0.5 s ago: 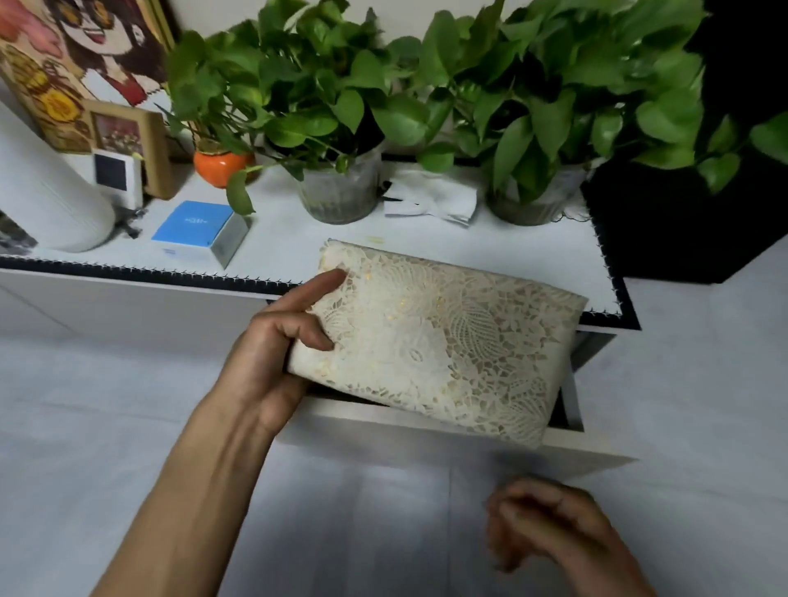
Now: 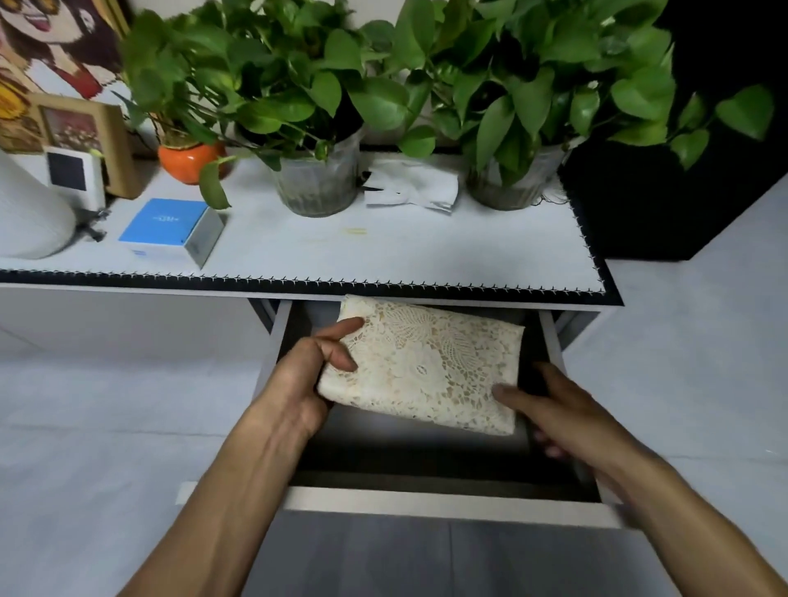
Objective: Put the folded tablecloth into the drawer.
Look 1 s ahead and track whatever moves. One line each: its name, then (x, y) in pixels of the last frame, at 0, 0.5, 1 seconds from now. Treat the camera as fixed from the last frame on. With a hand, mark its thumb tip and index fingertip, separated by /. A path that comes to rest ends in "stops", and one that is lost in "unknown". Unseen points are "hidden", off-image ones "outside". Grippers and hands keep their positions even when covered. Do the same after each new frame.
folded cream lace tablecloth: (422, 364) (411, 408) (407, 351)
white cabinet drawer: (425, 449) (425, 449) (433, 399)
left hand: (349, 377)/(371, 331) (356, 407)/(358, 391) (322, 262)/(327, 284)
right hand: (492, 375)/(506, 361) (471, 408)/(482, 368) (464, 420)/(481, 430)

